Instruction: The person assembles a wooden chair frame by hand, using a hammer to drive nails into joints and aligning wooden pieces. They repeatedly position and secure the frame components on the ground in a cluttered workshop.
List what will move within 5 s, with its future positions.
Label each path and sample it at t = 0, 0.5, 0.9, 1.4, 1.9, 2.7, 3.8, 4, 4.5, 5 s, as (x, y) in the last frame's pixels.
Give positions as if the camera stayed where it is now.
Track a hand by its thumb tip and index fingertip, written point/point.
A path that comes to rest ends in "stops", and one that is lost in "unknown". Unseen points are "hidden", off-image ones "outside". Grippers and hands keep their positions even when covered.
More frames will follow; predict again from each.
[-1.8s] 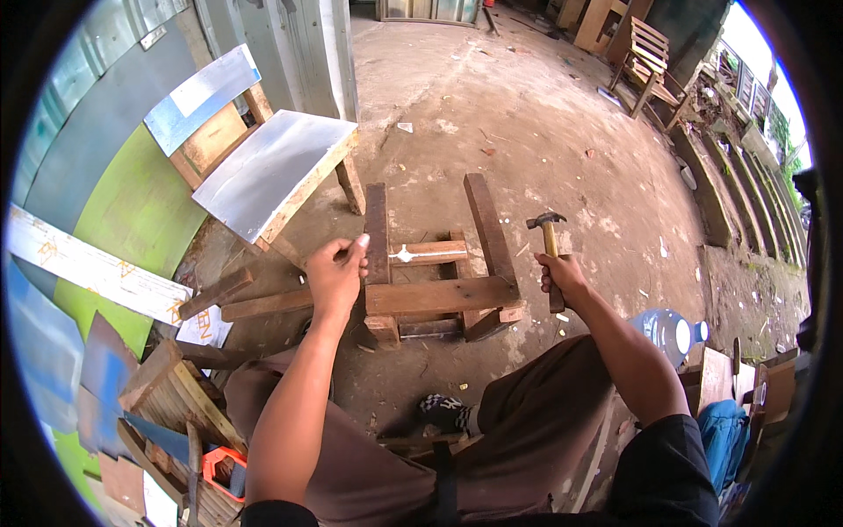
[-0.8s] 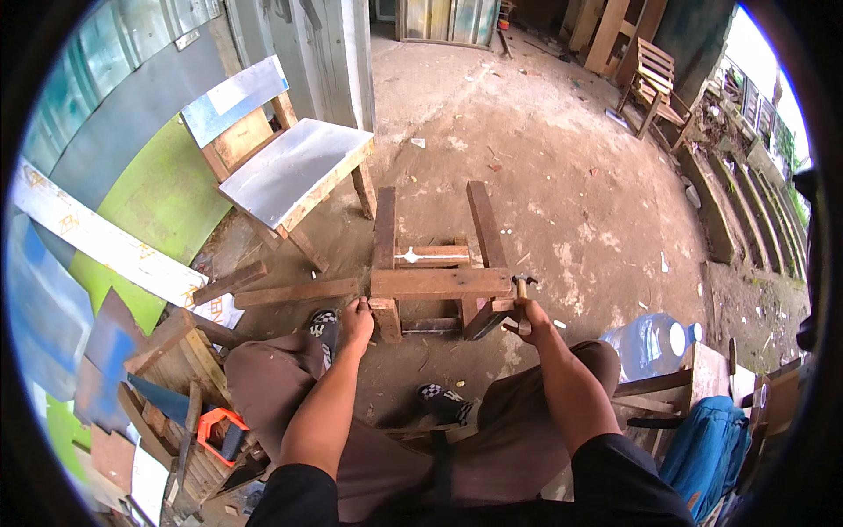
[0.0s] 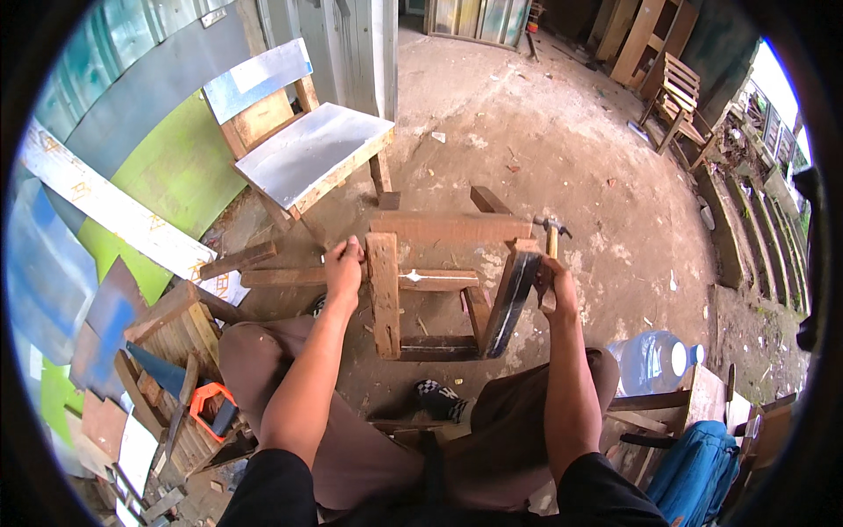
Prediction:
claw hammer with wooden handle: (551, 253) (537, 259) (524, 242) (530, 246) (449, 209) (393, 192) (233, 239) (236, 241) (275, 225) (246, 253)
wooden chair frame: (445, 277) (435, 306) (429, 272) (428, 265) (405, 280) stops
left hand: (353, 236)/(360, 256) (334, 244)/(341, 261) (342, 248)/(355, 254) (343, 232)/(347, 240) (256, 231)/(258, 222) (255, 267)/(256, 261) (218, 286)/(226, 277) (226, 287)/(233, 277) (259, 281)/(278, 283) (228, 283)/(253, 292)
right hand: (544, 257)/(536, 259) (533, 258)/(526, 263) (516, 245)/(505, 243) (521, 244)/(515, 241) (431, 228)/(440, 203) (365, 186)/(366, 187) (228, 265)/(237, 270) (230, 266)/(240, 274) (257, 244)/(274, 255) (235, 270)/(256, 275)

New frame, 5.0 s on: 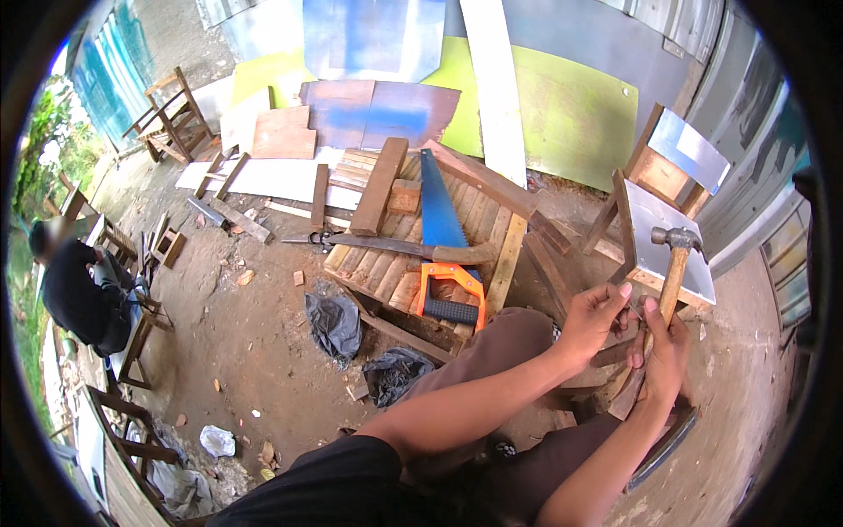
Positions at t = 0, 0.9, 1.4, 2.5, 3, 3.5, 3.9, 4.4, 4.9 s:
claw hammer with wooden handle: (666, 300) (692, 324) (723, 374) (653, 257) (604, 224) (568, 224) (590, 235) (444, 264) (404, 244)
small metal nail: hidden hidden (641, 336) (277, 346) (237, 401) (157, 458) hidden hidden hidden
left hand: (626, 286)/(625, 313) (655, 315)/(656, 319) (628, 326)/(626, 347) (259, 342)/(275, 359) (227, 402)/(235, 406) (141, 459)/(148, 455) (229, 287)/(243, 290) (394, 291)/(394, 299) (382, 264)/(390, 275)
right hand: (651, 297)/(644, 312) (678, 312)/(674, 311) (712, 365)/(708, 357) (647, 247)/(628, 238) (594, 218)/(576, 215) (560, 211)/(544, 214) (579, 224)/(568, 225) (425, 273)/(429, 276) (388, 263)/(393, 267)

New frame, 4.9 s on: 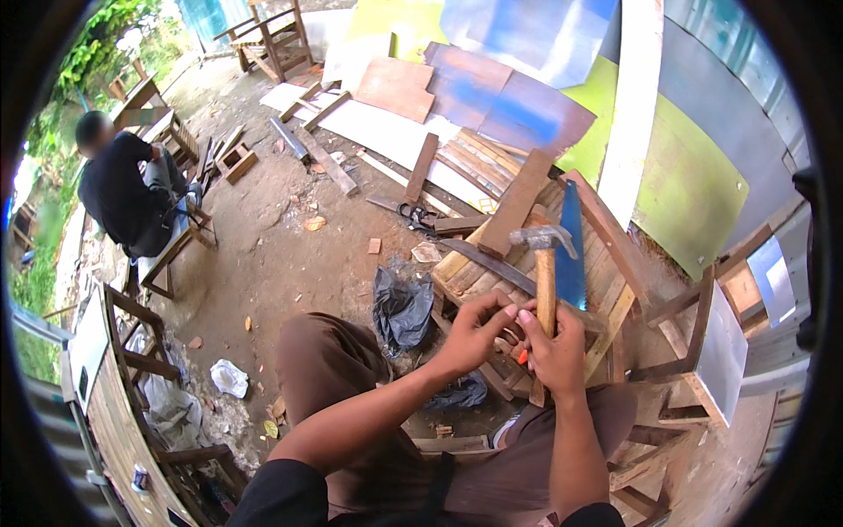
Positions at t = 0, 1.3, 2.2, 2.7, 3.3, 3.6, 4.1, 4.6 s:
claw hammer with wooden handle: (545, 298) (667, 289) (641, 289) (602, 280) (622, 291) (605, 292) (576, 285) (581, 285)
small square wood block: (533, 224) (526, 223) (505, 255) (500, 257) (496, 270) (510, 278) (502, 275) (513, 285)
small metal nail: hidden (643, 282) hidden hidden hidden hidden (522, 288) (532, 298)
left hand: (514, 308)/(515, 320) (528, 225)/(535, 201) (507, 246)/(520, 235) (494, 247)/(510, 243) (495, 264)/(483, 255) (505, 267)/(504, 247) (479, 239)/(529, 258) (490, 246)/(542, 271)
right hand: (523, 312)/(523, 315) (652, 285)/(647, 286) (625, 285)/(622, 289) (576, 285)/(577, 281) (600, 286)/(600, 280) (580, 290)/(580, 286) (546, 294)/(548, 280) (552, 287)/(556, 294)

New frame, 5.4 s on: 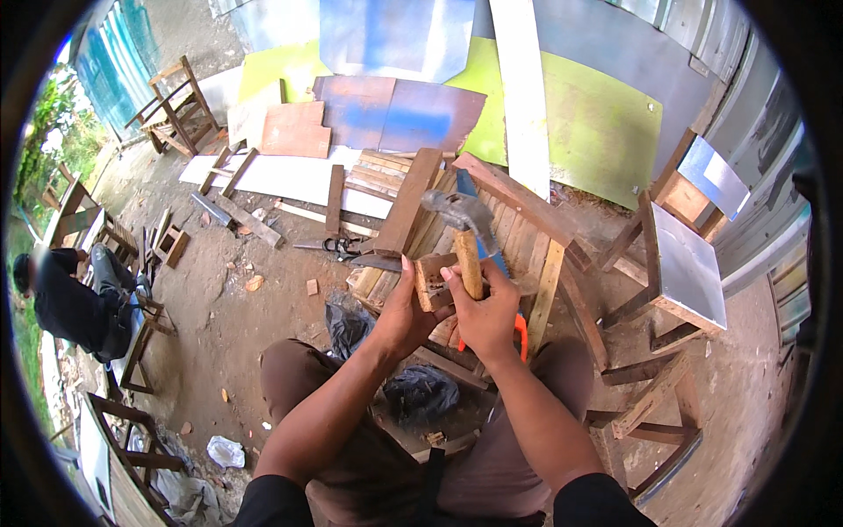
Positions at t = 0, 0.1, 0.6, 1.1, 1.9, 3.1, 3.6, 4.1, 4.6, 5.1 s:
claw hammer with wooden handle: (469, 263) (475, 265) (464, 259) (463, 258) (473, 262) (459, 320) (454, 323) (456, 321) (469, 310) (460, 322)
small square wood block: (436, 281) (436, 283) (428, 281) (429, 284) (395, 260) (419, 312) (419, 312) (422, 311) stops
left hand: (400, 255)/(449, 258) (401, 259)/(444, 261) (409, 255)/(411, 264) (412, 255)/(413, 263) (390, 253)/(394, 240) (411, 335)/(415, 279) (414, 337)/(415, 278) (414, 334)/(416, 285) stops
right hand: (447, 271)/(458, 272) (447, 272)/(457, 273) (443, 277)/(440, 271) (443, 271)/(441, 271) (457, 262)/(452, 269) (466, 342)/(457, 302) (466, 342)/(455, 309) (464, 340)/(455, 305) (473, 332)/(466, 295) (469, 337)/(460, 302)

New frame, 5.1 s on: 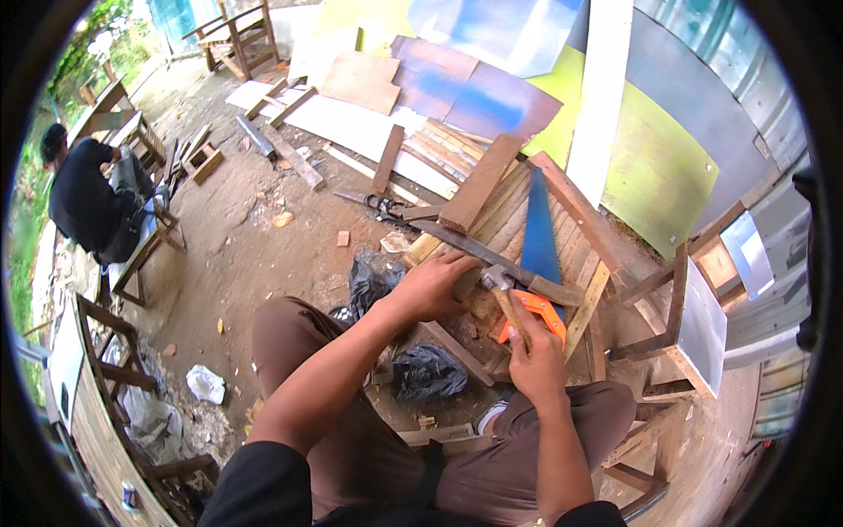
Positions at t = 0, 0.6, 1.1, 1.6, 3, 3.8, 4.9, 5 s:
claw hammer with wooden handle: (511, 314) (546, 304) (533, 289) (559, 286) (546, 275) (652, 342) outside outside
small square wood block: (474, 292) (464, 260) (498, 281) (454, 223) (509, 282) hidden hidden hidden
left hand: (460, 311)/(479, 263) (469, 258)/(460, 255) (495, 278)/(492, 272) (441, 212)/(448, 226) (525, 278)/(529, 268) (507, 279)/(513, 268) (611, 446)/(631, 409) (608, 446)/(629, 411)
right hand: (515, 331)/(517, 295) (527, 309)/(530, 308) (514, 295)/(517, 298) (540, 285)/(534, 299) (529, 289)/(534, 283) (652, 326)/(640, 332) (601, 524)/(604, 525) (600, 524)/(604, 525)

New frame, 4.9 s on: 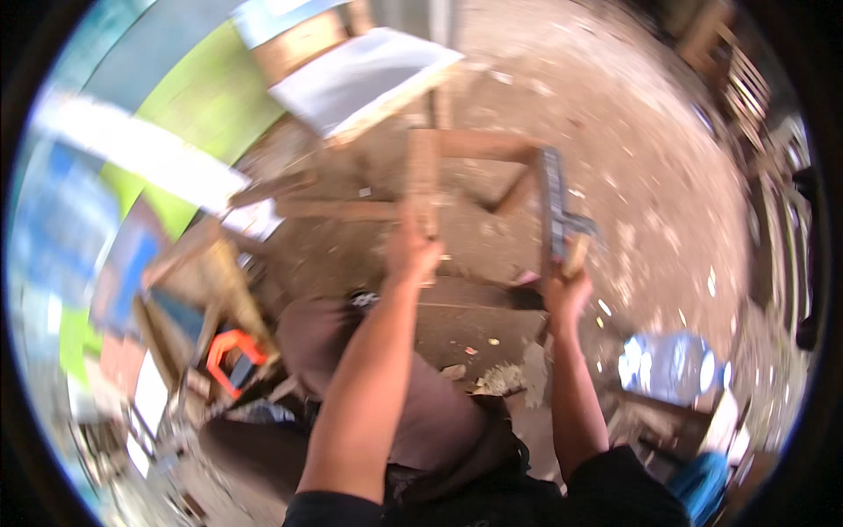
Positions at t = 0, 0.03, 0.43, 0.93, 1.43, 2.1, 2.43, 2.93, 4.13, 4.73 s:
claw hammer with wooden handle: (574, 253) (576, 253) (579, 228) (176, 223) (185, 261) (202, 267) hidden hidden hidden hidden
wooden chair frame: (483, 217) (483, 218) (482, 229) (433, 232) (433, 232) (433, 232) (433, 232) (433, 232) (433, 232) hidden
thick brown wooden plank: (161, 343) (161, 343) (161, 343) (161, 343) (149, 335) (144, 355) (150, 346) (153, 342) (181, 307) (181, 325)
left hand: (438, 240)/(401, 204) (437, 244)/(402, 207) (433, 217)/(376, 181) (168, 387)/(158, 382) (170, 355)/(162, 354) (148, 393)/(154, 379) (147, 404)/(155, 387) (146, 402)/(158, 385) (178, 380)/(163, 383) (217, 403)/(215, 408)
right hand: (559, 258)/(566, 250) (560, 260)/(566, 251) (553, 224)/(559, 213) (168, 244)/(179, 233) (190, 272)/(192, 252) (208, 273)/(205, 258) (153, 277)/(161, 267) (144, 267)/(151, 263) (186, 260)/(184, 257) (167, 298)/(160, 292)

